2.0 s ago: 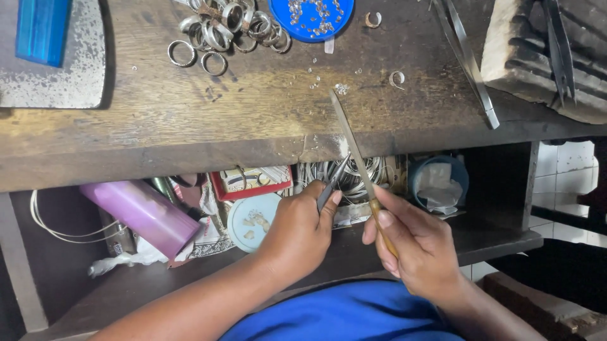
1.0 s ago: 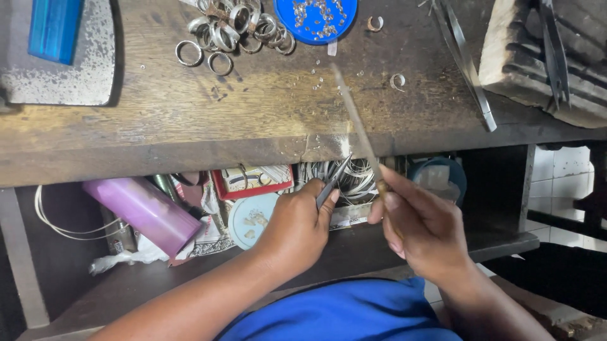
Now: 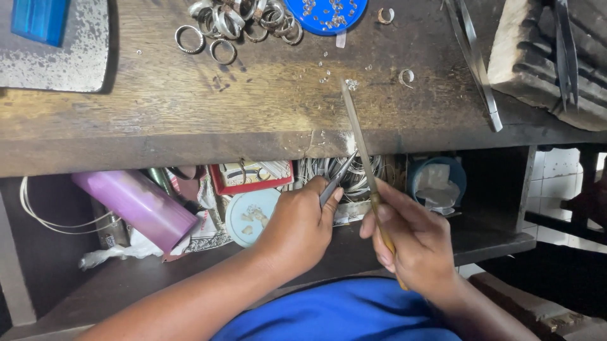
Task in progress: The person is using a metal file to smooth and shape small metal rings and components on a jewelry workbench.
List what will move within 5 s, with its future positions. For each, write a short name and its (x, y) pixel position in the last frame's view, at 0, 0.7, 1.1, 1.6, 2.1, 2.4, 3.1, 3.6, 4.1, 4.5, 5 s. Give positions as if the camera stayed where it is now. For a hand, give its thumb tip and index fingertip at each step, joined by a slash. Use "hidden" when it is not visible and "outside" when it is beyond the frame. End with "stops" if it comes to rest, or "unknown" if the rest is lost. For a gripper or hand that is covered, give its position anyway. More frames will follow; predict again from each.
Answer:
metal file with wooden handle: (369, 173) (387, 189) (411, 91) (386, 99) (395, 101) (390, 98) (398, 202) (396, 195) (393, 195) (392, 193) (399, 180)
small pointed metal pliers: (335, 183) (335, 183) (334, 195) (343, 217) (346, 216) (343, 212) (319, 182) stops
left hand: (337, 194)/(329, 204) (337, 195)/(329, 202) (339, 205)/(322, 212) (350, 229)/(335, 228) (355, 230)/(345, 223) (348, 221)/(333, 222) (311, 193)/(305, 184) stops
right hand: (384, 215)/(376, 178) (400, 227)/(393, 188) (413, 194)/(429, 140) (392, 207)/(419, 152) (392, 207)/(425, 152) (389, 201)/(422, 148) (429, 233)/(413, 204) (427, 227)/(412, 199) (420, 227)/(406, 198) (420, 226)/(405, 197) (429, 218)/(413, 187)

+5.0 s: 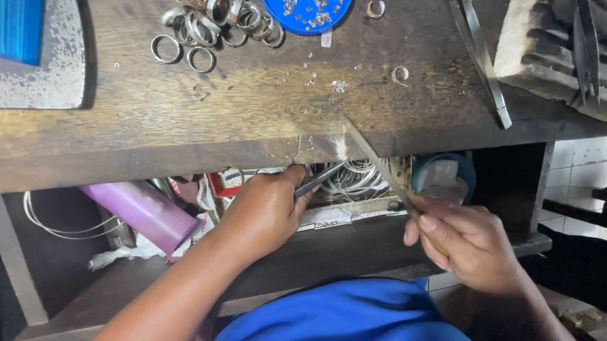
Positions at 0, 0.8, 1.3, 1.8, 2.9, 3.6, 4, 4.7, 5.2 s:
metal file with wooden handle: (393, 183) (365, 176) (365, 175) (329, 119) (325, 120) (322, 127) stops
small pointed metal pliers: (313, 184) (314, 185) (312, 186) (319, 206) (324, 214) stops
left hand: (307, 195)/(300, 187) (306, 195)/(299, 190) (305, 197)/(297, 191) (316, 219)/(309, 208) (331, 226)/(320, 216) (330, 229)/(318, 217) (330, 228)/(320, 215) stops
right hand: (424, 223)/(407, 190) (398, 209)/(383, 180) (399, 208)/(380, 176) (373, 205)/(377, 148) (367, 208)/(381, 159) (373, 212)/(385, 162) (373, 210)/(385, 159) stops

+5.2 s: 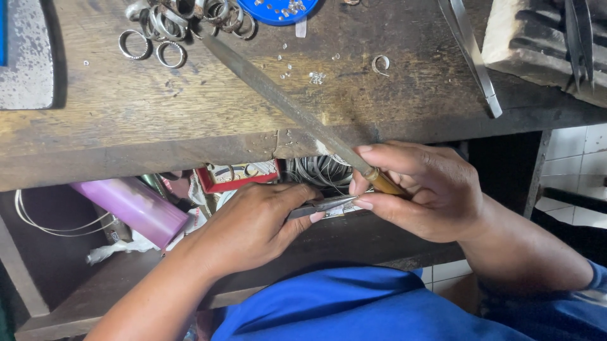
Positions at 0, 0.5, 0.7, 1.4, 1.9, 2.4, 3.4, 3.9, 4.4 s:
metal file with wooden handle: (303, 116) (303, 117) (302, 117) (302, 114) (358, 64) (371, 209) (364, 205) (371, 205) (365, 199)
small pointed metal pliers: (314, 207) (315, 207) (315, 207) (315, 206) (303, 181) (306, 182) stops
left hand: (319, 219)/(312, 207) (320, 219)/(312, 207) (319, 219)/(311, 208) (320, 218)/(312, 207) (310, 190)/(292, 200) (312, 189)/(304, 203) (313, 191)/(304, 202) (315, 191)/(300, 209) (313, 191)/(304, 202)
right hand: (358, 199)/(367, 151) (359, 200)/(367, 151) (360, 199)/(368, 150) (359, 198)/(368, 148) (393, 167)/(400, 113) (397, 250)/(382, 214) (380, 237)/(367, 202) (392, 241)/(378, 205) (382, 238)/(371, 203)

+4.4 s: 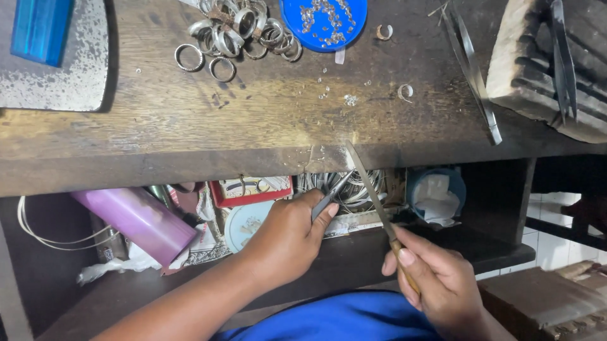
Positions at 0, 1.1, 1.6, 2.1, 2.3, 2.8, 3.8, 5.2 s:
metal file with wooden handle: (383, 217) (394, 127) (396, 126) (394, 124) (395, 147) (400, 221) (384, 206) (368, 178)
small pointed metal pliers: (328, 198) (341, 233) (342, 233) (337, 227) (322, 198) stops
left hand: (333, 208)/(322, 219) (348, 250)/(335, 241) (349, 249)/(336, 237) (339, 238)/(327, 231) (327, 210)/(313, 210) (322, 204)/(309, 201) (312, 206)/(306, 201) (311, 209)/(307, 200)
right hand: (401, 254)/(389, 220) (390, 230)/(410, 194) (388, 231)/(408, 176) (388, 221)/(418, 174) (412, 222)/(423, 182) (428, 256)/(413, 225) (410, 242)/(399, 211) (398, 221)/(388, 192)

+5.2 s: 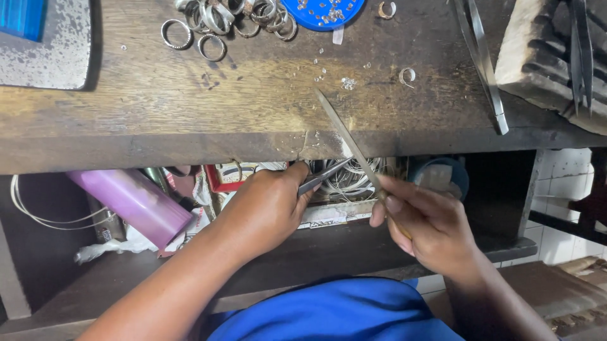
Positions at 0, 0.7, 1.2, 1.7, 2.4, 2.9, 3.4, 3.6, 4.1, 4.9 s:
metal file with wooden handle: (364, 165) (366, 170) (391, 105) (382, 93) (397, 92) (399, 90) (380, 201) (364, 174) (361, 166) (380, 208)
small pointed metal pliers: (317, 180) (317, 181) (318, 184) (330, 210) (334, 210) (317, 186) stops
left hand: (306, 195)/(302, 186) (307, 194)/(301, 186) (315, 196)/(303, 194) (341, 222)/(318, 221) (344, 223)/(326, 220) (324, 198)/(305, 205) (321, 192)/(308, 196) stops
right hand: (393, 209)/(383, 179) (395, 210)/(383, 178) (413, 191)/(419, 147) (376, 203)/(413, 154) (382, 201)/(417, 146) (398, 187)/(420, 140) (406, 241)/(392, 207) (388, 219)/(379, 184) (386, 212)/(378, 178) (402, 246)/(390, 211)

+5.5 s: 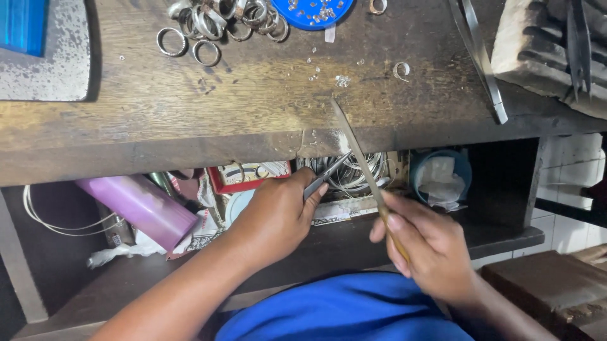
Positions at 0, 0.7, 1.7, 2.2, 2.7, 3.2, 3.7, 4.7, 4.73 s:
metal file with wooden handle: (370, 179) (368, 102) (376, 103) (402, 205) (392, 198) (389, 195) (395, 181) (379, 101) (384, 108)
small pointed metal pliers: (321, 179) (331, 211) (330, 205) (316, 179) (316, 178) (316, 179) (315, 179) (320, 193) (321, 196)
left hand: (322, 188)/(310, 196) (329, 225)/(316, 219) (330, 216)/(318, 212) (318, 187)/(303, 186) (308, 190)/(303, 186) (315, 187)/(302, 187) (316, 187)/(302, 187) (330, 203)/(313, 208) (331, 206)/(315, 211)
right hand: (394, 221)/(384, 188) (380, 209)/(407, 160) (379, 196)/(406, 145) (430, 238)/(413, 207) (419, 230)/(403, 200) (417, 228)/(400, 199) (425, 218)/(411, 187) (428, 169)/(402, 123) (427, 165)/(400, 115)

